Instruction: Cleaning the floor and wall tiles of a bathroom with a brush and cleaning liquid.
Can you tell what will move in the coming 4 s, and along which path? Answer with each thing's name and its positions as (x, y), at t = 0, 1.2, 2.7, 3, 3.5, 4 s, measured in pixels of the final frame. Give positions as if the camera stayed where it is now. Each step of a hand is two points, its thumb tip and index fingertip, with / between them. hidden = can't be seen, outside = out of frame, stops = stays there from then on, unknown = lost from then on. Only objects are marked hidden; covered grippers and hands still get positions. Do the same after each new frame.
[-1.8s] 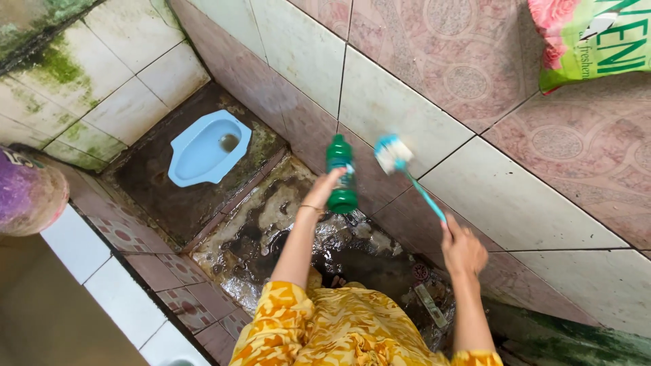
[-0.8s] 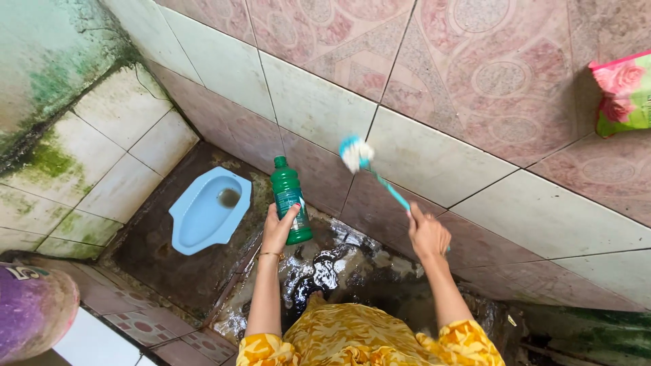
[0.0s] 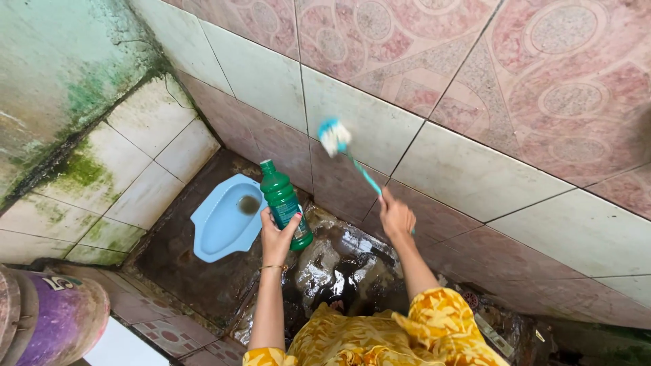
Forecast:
green bottle of cleaning liquid: (285, 206) (274, 198) (297, 201) (285, 203) (274, 206) (267, 212)
teal toilet brush with white bristles: (363, 172) (355, 188) (389, 161) (389, 186) (353, 165) (342, 160)
left hand: (297, 213)/(279, 204) (286, 206)/(265, 197) (311, 214)/(290, 200) (300, 214)/(277, 202) (289, 216)/(266, 207) (283, 219)/(262, 211)
right hand: (383, 197)/(385, 189) (364, 200)/(368, 197) (413, 189)/(416, 185) (405, 203)/(409, 202) (372, 182)/(376, 185) (364, 177)/(367, 179)

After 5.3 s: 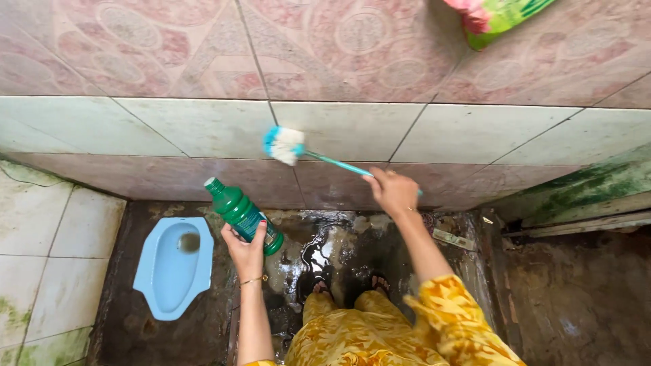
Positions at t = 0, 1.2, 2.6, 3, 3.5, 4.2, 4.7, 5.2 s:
green bottle of cleaning liquid: (244, 216) (299, 226) (327, 210) (286, 247) (227, 263) (169, 285) (149, 287) (154, 279)
teal toilet brush with white bristles: (339, 165) (401, 144) (436, 179) (471, 196) (344, 173) (240, 171) (251, 176) (378, 194)
left hand: (262, 222)/(235, 215) (320, 230)/(292, 227) (345, 216)/(317, 213) (307, 248)/(278, 251) (249, 262)/(218, 267) (190, 282)/(161, 289) (170, 282)/(143, 290) (176, 277)/(150, 282)
right hand: (375, 177)/(382, 172) (445, 160)/(450, 157) (466, 189)/(470, 188) (487, 205)/(495, 206) (369, 178)/(377, 176) (264, 176)/(278, 176) (270, 181)/(285, 178) (395, 209)/(410, 208)

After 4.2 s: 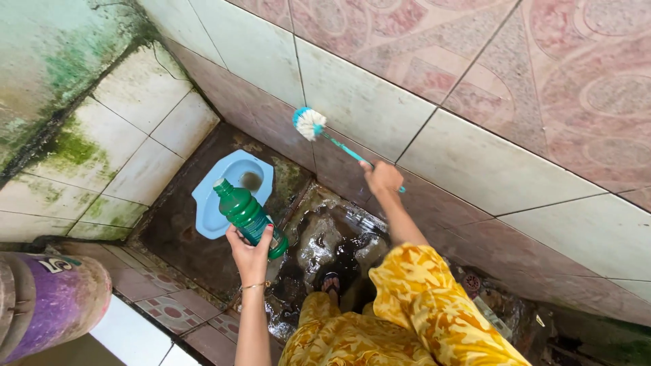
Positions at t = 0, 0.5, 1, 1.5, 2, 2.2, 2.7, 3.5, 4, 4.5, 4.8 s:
green bottle of cleaning liquid: (250, 219) (232, 211) (238, 206) (299, 195) (361, 232) (401, 243) (405, 268) (371, 281) (277, 253) (243, 228) (245, 227)
teal toilet brush with white bristles: (345, 148) (351, 157) (461, 238) (425, 192) (611, 324) (523, 255) (616, 332) (471, 254) (438, 239) (409, 228) (347, 184)
left hand: (268, 226)/(242, 218) (251, 217)/(226, 210) (256, 215)/(233, 206) (316, 209)/(291, 193) (378, 246)/(353, 231) (419, 258)/(392, 241) (424, 282)/(396, 266) (391, 292)/(361, 280) (301, 262)/(271, 253) (264, 240)/(236, 229) (262, 237)/(237, 227)
right hand: (364, 164)/(375, 170) (367, 171)/(379, 175) (474, 262)/(488, 269) (448, 213)/(458, 220) (624, 344)/(631, 357) (555, 281)/(560, 285) (631, 349)/(641, 364) (470, 256)/(472, 258) (435, 234)/(431, 232) (414, 223)/(412, 223) (358, 189)/(356, 191)

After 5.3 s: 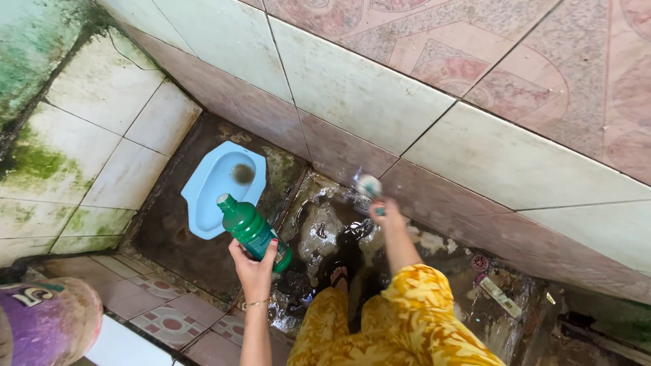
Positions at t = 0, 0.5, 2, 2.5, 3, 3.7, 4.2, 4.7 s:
green bottle of cleaning liquid: (253, 234) (263, 231) (470, 234) (518, 268) (552, 303) (503, 335) (506, 365) outside
teal toilet brush with white bristles: (374, 197) (391, 210) (483, 254) (610, 305) outside outside outside outside
left hand: (273, 244)/(246, 234) (282, 241)/(255, 230) (483, 258)/(460, 224) (532, 292)/(508, 259) (570, 330)/(539, 290) (519, 362)/(489, 321) outside/(491, 346) outside
right hand: (375, 196)/(373, 198) (385, 205)/(385, 206) (506, 265)/(508, 267) (570, 288)/(575, 294) outside/(648, 338) outside outside outside

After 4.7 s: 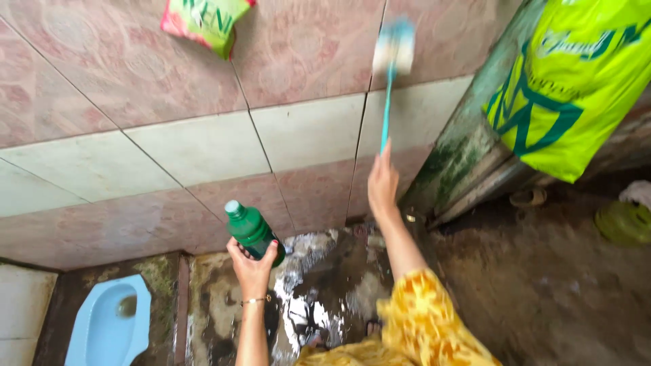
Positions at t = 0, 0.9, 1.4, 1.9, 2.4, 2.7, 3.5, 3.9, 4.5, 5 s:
green bottle of cleaning liquid: (254, 234) (314, 208) (288, 225) (244, 254) (200, 270) (209, 261) (213, 236) (163, 246) (88, 275) (37, 305)
teal toilet brush with white bristles: (388, 107) (470, 29) (356, 54) (294, 87) (307, 84) (308, 156) (224, 121) (203, 154) (104, 140) (92, 178)
left hand: (274, 244)/(242, 232) (333, 218)/(301, 206) (310, 230)/(275, 223) (269, 256)/(230, 254) (224, 272)/(185, 271) (231, 264)/(195, 261) (236, 238)/(199, 239) (187, 248)/(148, 250) (113, 274)/(73, 278) (64, 301)/(25, 310)
right hand: (377, 158)/(389, 140) (438, 101)/(455, 78) (363, 123)/(372, 95) (318, 150)/(318, 125) (315, 147)/(322, 124) (320, 190)/(323, 171) (266, 162)/(260, 142) (238, 182)/(231, 165) (148, 177)/(138, 155) (126, 199)/(117, 182)

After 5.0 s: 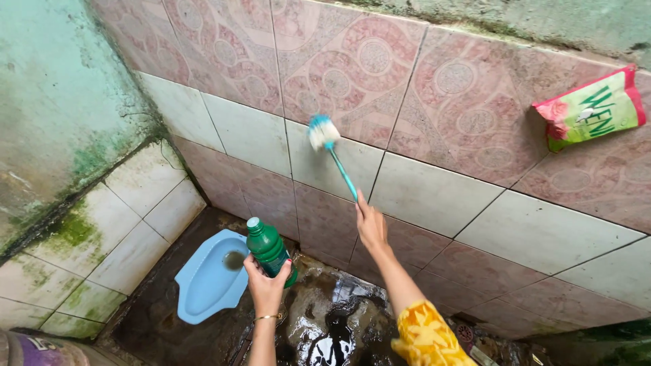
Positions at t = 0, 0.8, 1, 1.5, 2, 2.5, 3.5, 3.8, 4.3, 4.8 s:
green bottle of cleaning liquid: (271, 252) (292, 227) (318, 222) (366, 230) (416, 239) (464, 272) (443, 308) (440, 312) (487, 326) (555, 343)
teal toilet brush with white bristles: (343, 173) (435, 104) (431, 178) (488, 163) outside (637, 201) (626, 216) outside outside outside
left hand: (289, 262)/(260, 250) (309, 238)/(281, 223) (333, 236)/(308, 216) (378, 246)/(355, 222) (429, 259)/(405, 232) (482, 293)/(453, 263) (464, 330)/(430, 300) (461, 335)/(429, 304) (509, 349)/(473, 315) outside/(538, 332)
right hand: (355, 202)/(356, 185) (424, 165)/(437, 146) (432, 222)/(443, 206) (480, 222)/(494, 205) (629, 258)/outside (606, 262)/(631, 246) (605, 276)/(624, 260) outside outside outside

